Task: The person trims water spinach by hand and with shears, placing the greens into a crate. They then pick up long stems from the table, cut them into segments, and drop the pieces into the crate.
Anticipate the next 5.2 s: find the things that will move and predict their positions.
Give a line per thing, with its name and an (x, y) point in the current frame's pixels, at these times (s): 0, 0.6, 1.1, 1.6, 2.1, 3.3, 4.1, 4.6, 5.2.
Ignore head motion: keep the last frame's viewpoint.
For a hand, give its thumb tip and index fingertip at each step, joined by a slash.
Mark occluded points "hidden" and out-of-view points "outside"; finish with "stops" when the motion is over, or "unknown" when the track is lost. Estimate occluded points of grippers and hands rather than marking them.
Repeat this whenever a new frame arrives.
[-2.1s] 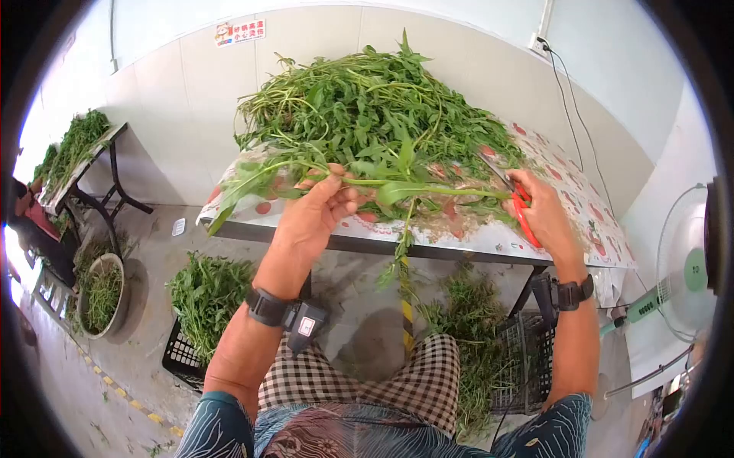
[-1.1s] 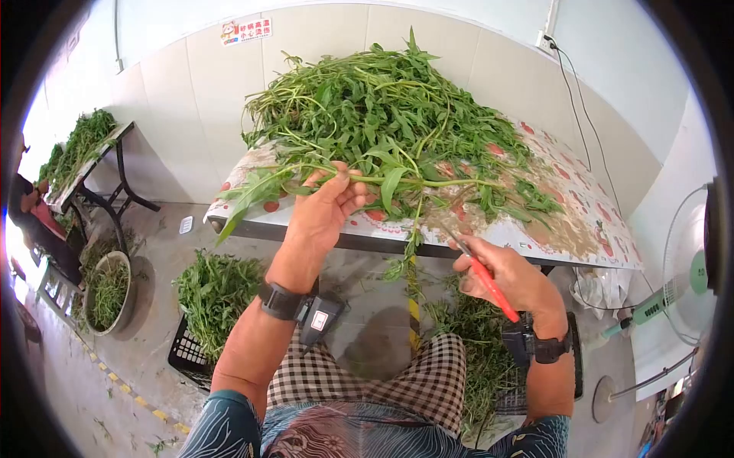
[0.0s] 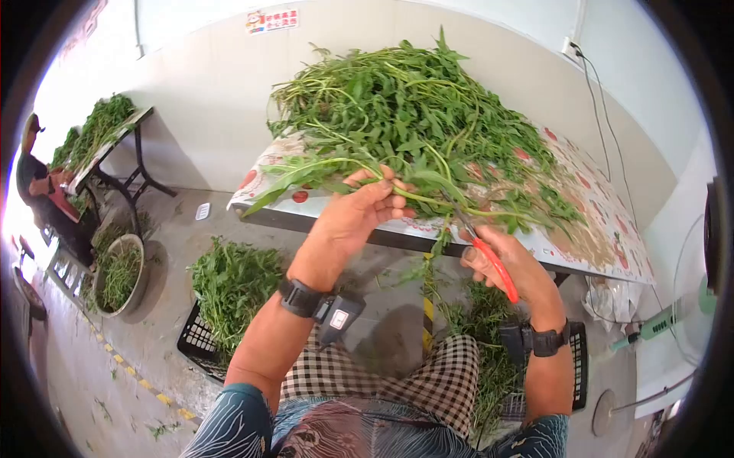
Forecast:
red-handled shears: (478, 244) (480, 246) (482, 247) (515, 203) (518, 189) (473, 199) (583, 180) (608, 213) (422, 186)
bunch of water spinach stems: (378, 181) (396, 190) (394, 190) (365, 184) (367, 184) (348, 166) (356, 172) stops
long thin water spinach stem: (445, 223) (445, 223) (445, 223) (445, 223) (445, 223) (445, 223) (445, 223) (445, 223) (419, 232)
left hand: (385, 181)/(389, 175) (388, 183)/(393, 176) (388, 182)/(392, 178) (390, 185)/(401, 181) (394, 184)/(403, 194) (362, 152)/(378, 163) (382, 170)/(386, 169) stops
right hand: (471, 242)/(468, 245) (466, 256)/(481, 258) (471, 258)/(477, 260) (516, 212)/(520, 190) (510, 200)/(518, 180) (460, 207)/(473, 195) (557, 183)/(566, 163) (589, 207)/(591, 192) (425, 193)/(432, 182)

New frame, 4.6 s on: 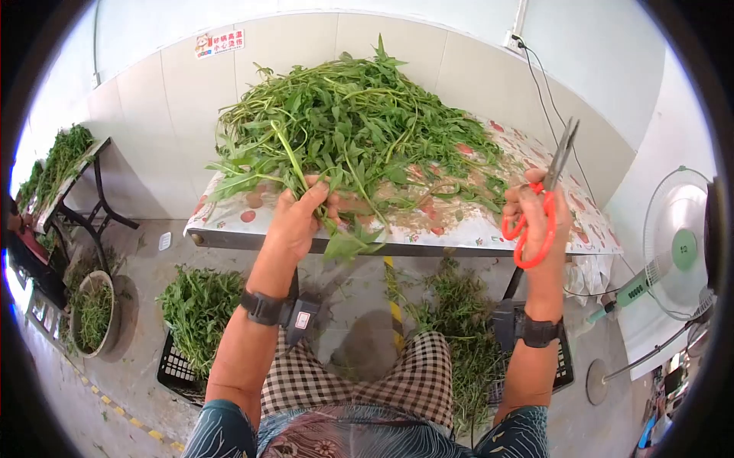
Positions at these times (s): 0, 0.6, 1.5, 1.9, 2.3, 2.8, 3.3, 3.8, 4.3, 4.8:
red-handled shears: (546, 191) (360, 193) (493, 242) (442, 233) (460, 233) (464, 236) (444, 247) (436, 247) (433, 249) (439, 243)
bunch of water spinach stems: (298, 188) (296, 189) (305, 189) (333, 206) (341, 209) (335, 218) (322, 216) (341, 229) (335, 223) (359, 240)
long thin water spinach stem: (365, 195) (362, 237) (439, 222) (404, 238) (405, 246) (397, 244) (395, 258) (393, 274) (393, 267) (402, 274)
left hand: (323, 183)/(326, 182) (321, 182)/(326, 181) (328, 184)/(332, 184) (371, 237)/(383, 222) (375, 237)/(376, 234) (366, 243)/(367, 237) (359, 235)/(370, 231) (370, 252)/(376, 259) (369, 247)/(381, 250) (396, 275)/(395, 273)
right hand: (524, 188)/(527, 174) (363, 199)/(370, 188) (471, 262)/(469, 241) (419, 253)/(420, 230) (444, 236)/(438, 225) (443, 245)/(445, 228) (424, 262)/(424, 242) (418, 266)/(417, 246) (416, 264)/(415, 246) (423, 260)/(423, 242)

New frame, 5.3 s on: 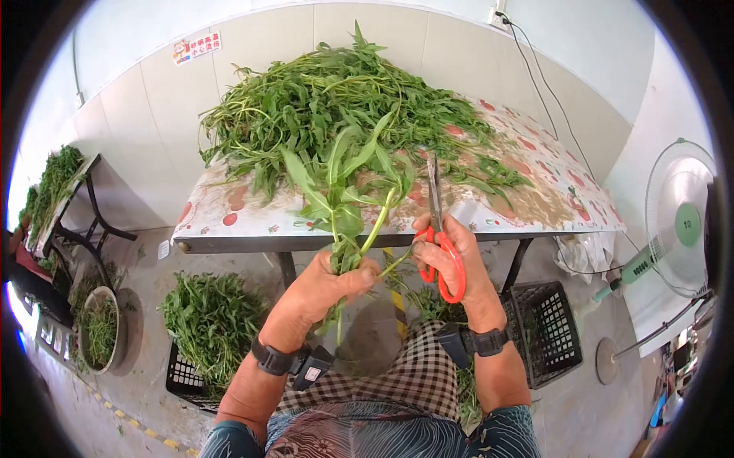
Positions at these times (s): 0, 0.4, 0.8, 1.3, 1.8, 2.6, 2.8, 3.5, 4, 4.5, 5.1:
red-handled shears: (437, 230) (438, 228) (454, 232) (417, 284) (351, 299) (377, 245) (381, 243) (342, 235) (325, 214) (315, 213) (352, 214)
bunch of water spinach stems: (344, 235) (336, 236) (309, 227) (248, 232) (232, 273) (223, 269) (233, 268) (251, 271) stops
long thin water spinach stem: (393, 264) (390, 262) (348, 224) (300, 233) (288, 245) (285, 232) stops
left hand: (375, 274)/(375, 269) (368, 272)/(366, 271) (337, 242)/(344, 238) (280, 237)/(284, 228) (262, 273)/(270, 266) (255, 264)/(261, 253) (274, 267)/(280, 258) (285, 269)/(293, 262) (282, 270)/(287, 262) (285, 272)/(291, 266) (278, 274)/(283, 271)
right hand: (418, 246)/(419, 227) (420, 239)/(421, 224) (450, 259)/(436, 220) (426, 292)/(397, 283) (354, 309)/(335, 300) (358, 256)/(360, 241) (359, 255)/(362, 243) (332, 249)/(342, 222) (335, 222)/(330, 199) (328, 223)/(320, 197) (357, 220)/(353, 201)

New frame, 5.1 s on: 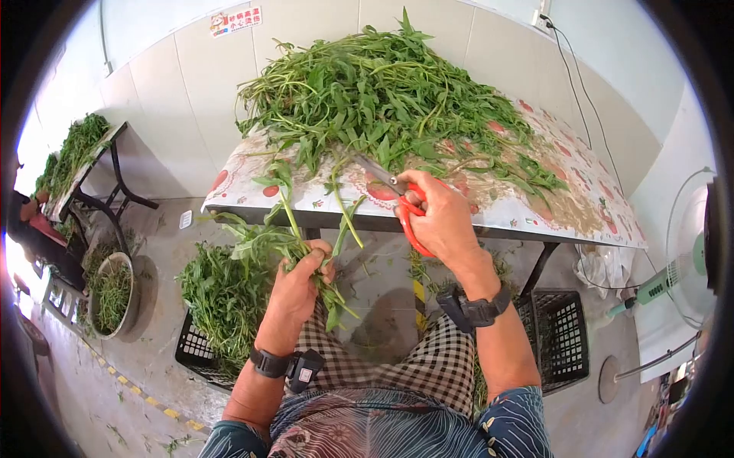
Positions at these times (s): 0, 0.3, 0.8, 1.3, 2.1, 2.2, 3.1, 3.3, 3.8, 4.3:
red-handled shears: (403, 196) (464, 190) (449, 228) (446, 217) (376, 209) (385, 213) (432, 285) (431, 281) (439, 259) (511, 222)
bunch of water spinach stems: (292, 246) (292, 243) (294, 241) (299, 238) (309, 223) (311, 223) (293, 207) (301, 207) (316, 212) (302, 201)
long thin water spinach stem: (342, 208) (342, 208) (342, 208) (342, 208) (355, 200) (363, 206) (353, 203) (365, 207) (386, 225) hidden
left hand: (319, 251)/(324, 248) (317, 249)/(322, 247) (324, 246)/(330, 245) (332, 244)/(340, 241) (349, 233)/(359, 227) (354, 233)/(364, 228) (314, 202)/(316, 197) (322, 205)/(325, 201) (350, 218)/(354, 215) (319, 200)/(328, 198)
right hand: (407, 203)/(405, 184) (457, 202)/(467, 181) (456, 242)/(457, 219) (452, 226)/(454, 203) (367, 227)/(380, 199) (377, 229)/(388, 203) (430, 293)/(415, 282) (435, 289)/(415, 269) (433, 268)/(420, 252) (491, 230)/(497, 216)

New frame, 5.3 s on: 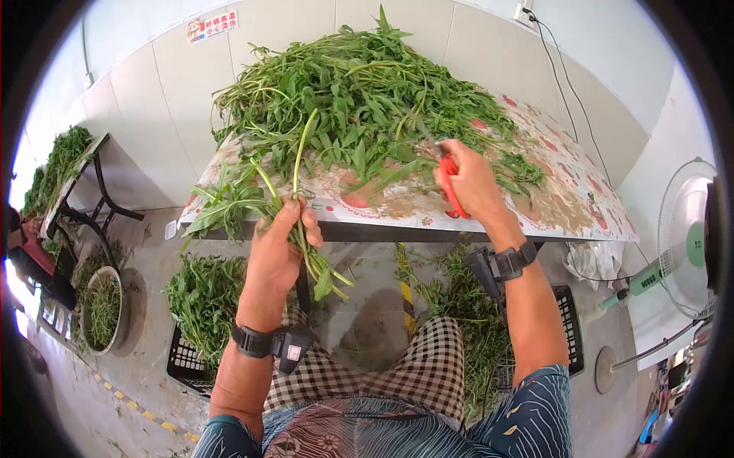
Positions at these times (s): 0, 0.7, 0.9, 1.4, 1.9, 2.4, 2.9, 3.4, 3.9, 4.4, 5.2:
red-handled shears: (443, 161) (474, 159) (455, 158) (433, 161) (427, 168) (418, 182) (408, 194) (413, 194) (434, 186) (413, 204) (386, 284)
bunch of water spinach stems: (275, 208) (282, 214) (286, 215) (281, 216) (284, 217) (290, 220) (321, 219) (341, 224) (331, 222) (332, 227) (317, 225)
leafy water spinach sprig: (401, 172) (439, 154) (418, 156) (390, 161) (381, 174) (379, 193) (375, 209) hidden hidden hidden hidden
left hand: (292, 200)/(303, 202) (306, 207)/(313, 207) (320, 212)/(320, 211) (310, 211)/(311, 216) (312, 213)/(321, 211) (315, 211)/(329, 210) (359, 230)/(361, 227) (378, 257)/(379, 250) (362, 238)/(363, 237) (370, 247)/(369, 241) (352, 236)/(357, 223)
right hand: (439, 168)/(439, 152) (454, 167)/(456, 151) (434, 168)/(435, 149) (411, 174)/(413, 152) (411, 184)/(409, 161) (400, 203)/(397, 176) (393, 213)/(388, 186) (400, 212)/(396, 183) (412, 202)/(414, 177) (395, 222)/(395, 194) (381, 304)/(363, 267)

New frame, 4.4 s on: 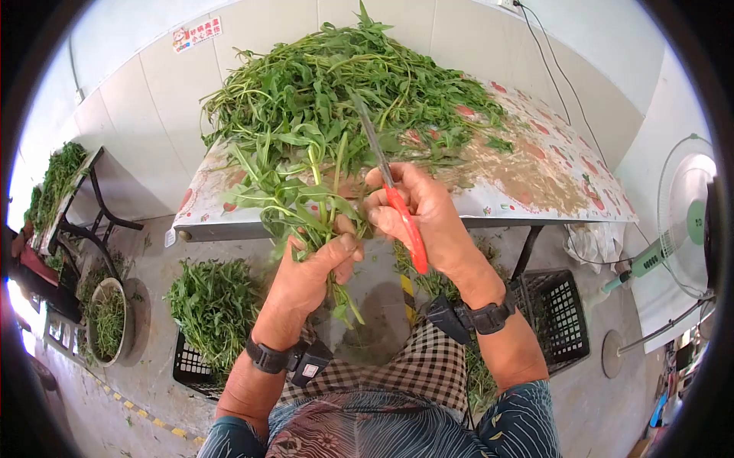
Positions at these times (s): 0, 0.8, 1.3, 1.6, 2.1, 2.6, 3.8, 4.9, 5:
red-handled shears: (391, 191) (369, 274) (389, 248) (403, 218) (407, 214) (403, 220) (475, 218) (425, 283) (430, 283)
bunch of water spinach stems: (312, 220) (299, 219) (301, 225) (317, 228) (324, 228) (318, 229) (296, 237) (307, 228) (307, 227)
left hand: (350, 237)/(351, 232) (333, 228)/(338, 215) (333, 231)/(338, 223) (356, 243)/(360, 240) (362, 247)/(366, 241) (351, 241)/(357, 241) (321, 234)/(329, 241) (325, 219)/(336, 215) (324, 217)/(335, 214)
right hand: (373, 210)/(373, 183) (365, 294)/(345, 258) (361, 256)/(367, 220) (378, 237)/(384, 211) (384, 234)/(388, 208) (381, 242)/(383, 216) (456, 222)/(447, 206) (409, 306)/(404, 284) (411, 305)/(409, 282)

